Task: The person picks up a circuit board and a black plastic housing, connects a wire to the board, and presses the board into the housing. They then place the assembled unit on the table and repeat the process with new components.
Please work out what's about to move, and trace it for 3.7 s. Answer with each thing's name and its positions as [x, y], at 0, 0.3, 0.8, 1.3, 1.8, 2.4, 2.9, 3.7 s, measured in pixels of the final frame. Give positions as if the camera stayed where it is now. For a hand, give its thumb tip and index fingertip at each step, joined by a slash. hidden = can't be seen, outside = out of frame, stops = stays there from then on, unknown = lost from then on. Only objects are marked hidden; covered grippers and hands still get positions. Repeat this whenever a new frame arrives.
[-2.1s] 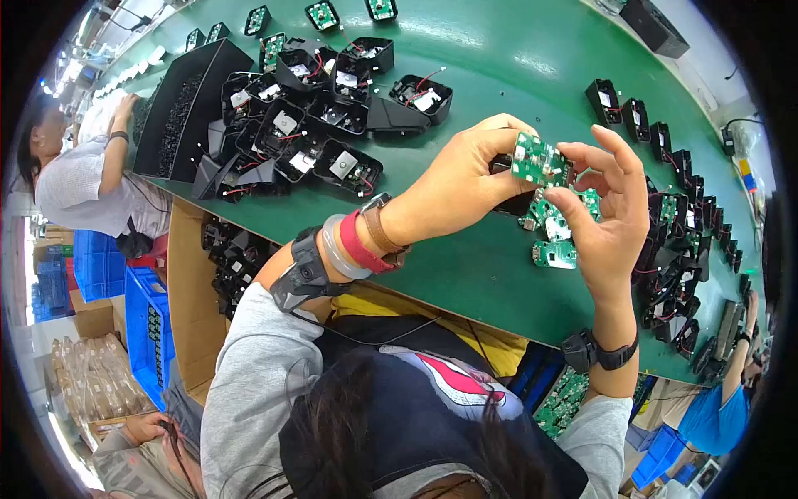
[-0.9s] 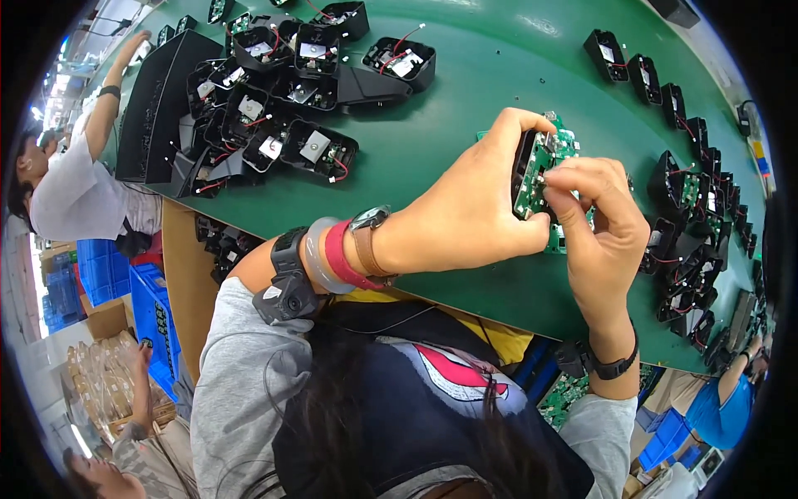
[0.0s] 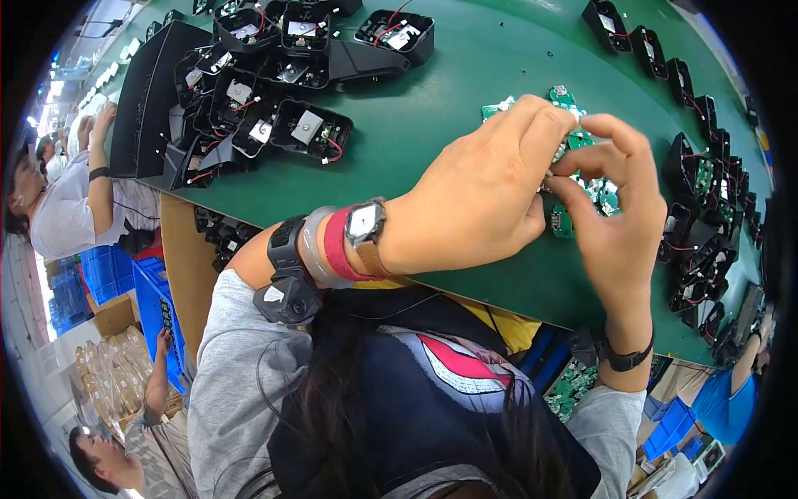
green circuit board: [556, 156] [552, 181] [567, 164] [555, 157] [542, 156] [539, 150] [541, 134] outside
black plastic housing: hidden hidden [541, 140] [537, 156] [529, 148] [538, 154] [542, 138] outside
green circuit board: [496, 111] [496, 111] [496, 111] [496, 111] hidden hidden hidden [511, 123]
left hand: [529, 191]/[571, 125] [535, 208]/[590, 143] [571, 221]/[569, 86] [550, 198]/[587, 108] [557, 193]/[582, 128] [562, 183]/[578, 118] [559, 144]/[574, 96] outside
right hand: [563, 178]/[586, 125] [563, 187]/[581, 123] [566, 173]/[577, 120] [568, 152]/[586, 111] [556, 153]/[554, 134] [560, 156]/[544, 145] [547, 170]/[538, 119] [529, 167]/[530, 137]

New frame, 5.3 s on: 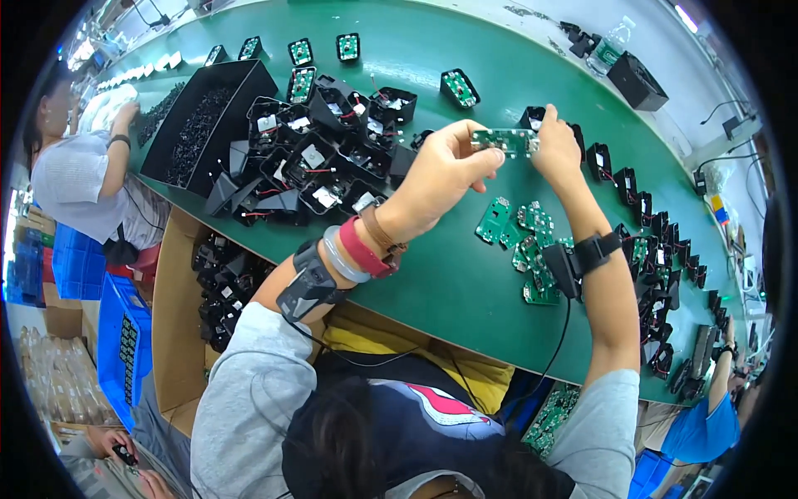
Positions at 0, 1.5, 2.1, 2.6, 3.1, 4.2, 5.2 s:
green circuit board: [504, 142] [527, 241] [521, 223] [531, 235] [526, 228] [528, 234] [525, 238]
black plastic housing: [536, 121] [505, 240] [503, 210] [520, 263] [523, 233] [528, 236] [526, 241]
left hand: [500, 153]/[498, 149] [526, 228]/[514, 232] [523, 218]/[513, 205] [527, 250]/[546, 235] [531, 258]/[545, 204] [526, 264]/[541, 199] [518, 273]/[535, 212]
right hand: [524, 139]/[553, 113] [532, 259]/[526, 245] [530, 247]/[535, 219] [541, 245]/[534, 232] [543, 242]/[546, 235] [534, 250]/[562, 227] [532, 256]/[558, 227]

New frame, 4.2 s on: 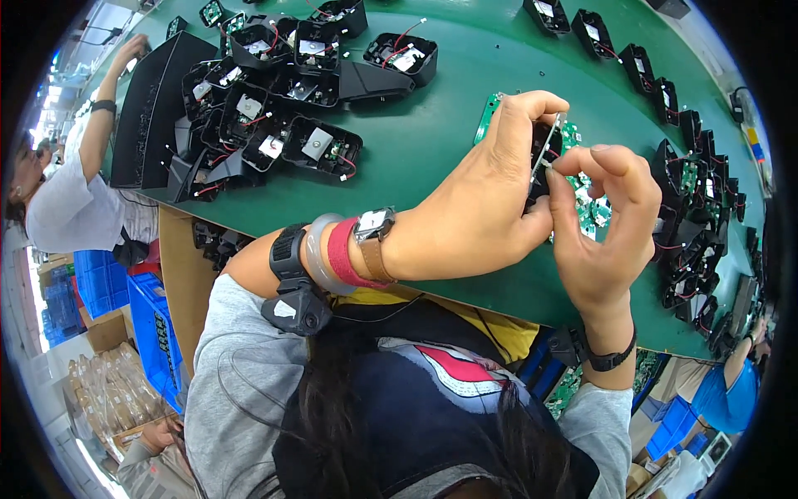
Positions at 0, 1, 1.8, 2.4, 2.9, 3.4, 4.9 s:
green circuit board: [545, 152] [539, 152] [589, 228] [570, 160] [573, 158] [565, 162] hidden
black plastic housing: [544, 156] [540, 165] [557, 185] [535, 150] [538, 149] [540, 159] hidden
black plastic housing: [546, 15] [546, 15] [546, 15] [546, 15] [546, 15] [546, 15] outside
left hand: [548, 194]/[559, 100] [536, 207]/[552, 120] [540, 215]/[602, 115] [535, 187]/[552, 75] [534, 165]/[558, 66] [530, 162]/[553, 60] [469, 2]/outside
right hand: [557, 174]/[595, 142] [555, 183]/[589, 141] [559, 191]/[587, 138] [550, 153]/[584, 111] [549, 138]/[541, 127] [552, 144]/[537, 113] [482, 167]/[488, 117]

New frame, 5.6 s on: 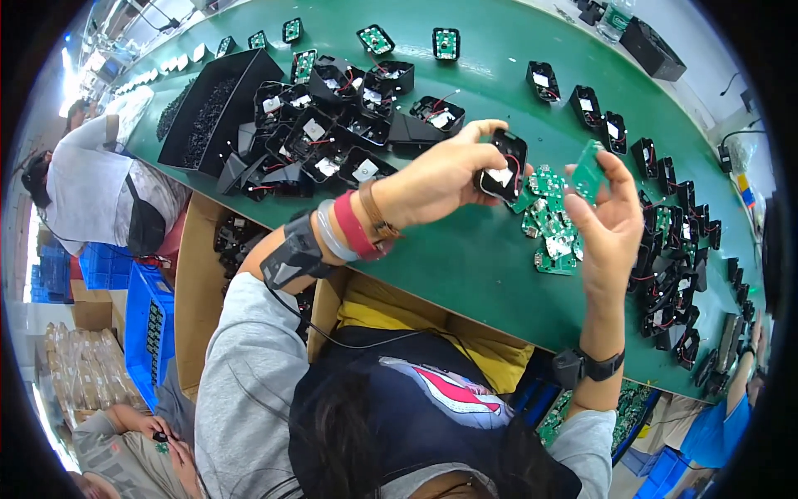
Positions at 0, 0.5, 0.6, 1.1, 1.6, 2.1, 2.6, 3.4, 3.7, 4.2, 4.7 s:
green circuit board: [586, 173] [500, 181] [497, 176] [506, 196] [509, 198] [488, 172] [521, 200] [519, 179] [549, 176] [515, 217] [512, 200]
black plastic housing: [501, 167] [510, 219] [512, 215] [511, 235] [506, 239] [521, 202] [512, 222] [517, 213] [525, 210] [517, 232] [504, 193]
left hand: [503, 159]/[511, 135] [528, 180]/[545, 181] [520, 179]/[543, 176] [524, 215]/[541, 176] [522, 211]/[539, 183] [495, 150]/[527, 152] [521, 183]/[529, 185] [519, 202]/[510, 191] [537, 250]/[545, 192] [534, 184]/[550, 191] [523, 232]/[534, 176]
right hand: [566, 197]/[587, 153] [534, 202]/[522, 201] [540, 224]/[530, 209] [531, 205]/[523, 213] [528, 208]/[522, 207] [521, 225]/[520, 225] [526, 212]/[515, 213] [530, 206]/[530, 191] [563, 193]/[556, 184] [526, 214]/[521, 187] [532, 214]/[533, 204]

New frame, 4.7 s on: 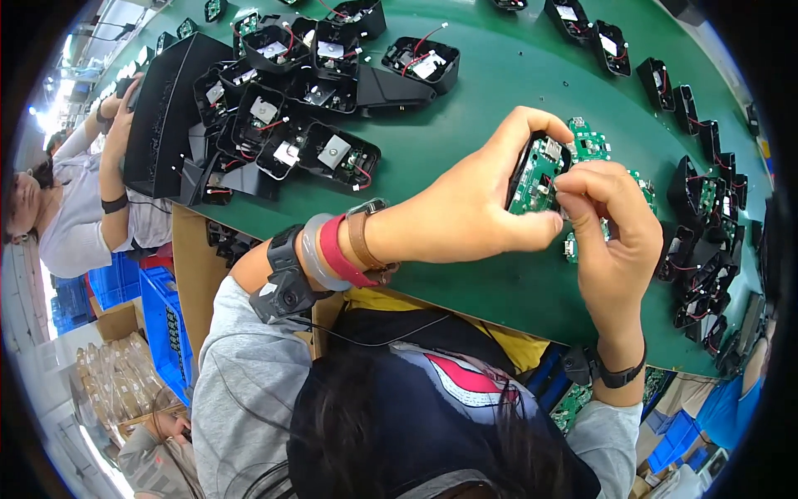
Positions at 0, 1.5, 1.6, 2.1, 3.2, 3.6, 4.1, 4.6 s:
green circuit board: [537, 178] [546, 172] [547, 176] [550, 191] [538, 222] [546, 202] [535, 183] [510, 30]
black plastic housing: [526, 172] hidden hidden [538, 183] [527, 216] [544, 194] [536, 186] [533, 52]
left hand: [553, 222]/[566, 140] [523, 216]/[543, 136] [513, 214]/[540, 136] [544, 232]/[576, 149] [556, 212]/[574, 151] [548, 203]/[574, 140] [538, 184]/[566, 140] [523, 72]/[524, 28]
right hand: [563, 194]/[566, 183] [547, 210]/[551, 198] [550, 201]/[548, 192] [565, 215]/[571, 197] [561, 217]/[570, 191] [559, 204]/[559, 157] [548, 195]/[553, 135] [558, 209]/[576, 131]

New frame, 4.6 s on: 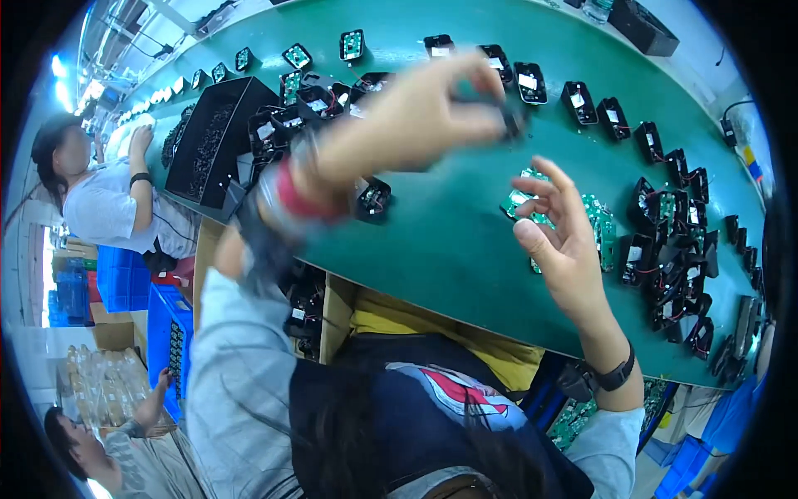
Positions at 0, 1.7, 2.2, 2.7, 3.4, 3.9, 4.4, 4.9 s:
green circuit board: [480, 97] [373, 49] stops
black plastic housing: [496, 112] [373, 52] stops
black plastic housing: [439, 47] [195, 224] hidden hidden hidden hidden hidden hidden
black plastic housing: [495, 62] [495, 62] [495, 62] [500, 79] [502, 173] [504, 200] [505, 184] [508, 204]
green circuit board: hidden hidden hidden hidden [558, 202] [529, 182] [522, 180] [523, 198]
left hand: [488, 129]/[490, 95] [211, 218]/[184, 210] [203, 236]/[196, 226] [490, 87]/[511, 71] [523, 151]/[534, 149] [523, 183]/[533, 167] [520, 184]/[525, 144] [521, 237]/[542, 162]
right hand: [516, 225]/[529, 167] [538, 208]/[533, 198] [549, 205]/[546, 197] [574, 190]/[573, 179] [556, 195]/[555, 181] [536, 186]/[541, 172] [541, 180]/[539, 175] [534, 195]/[536, 182]

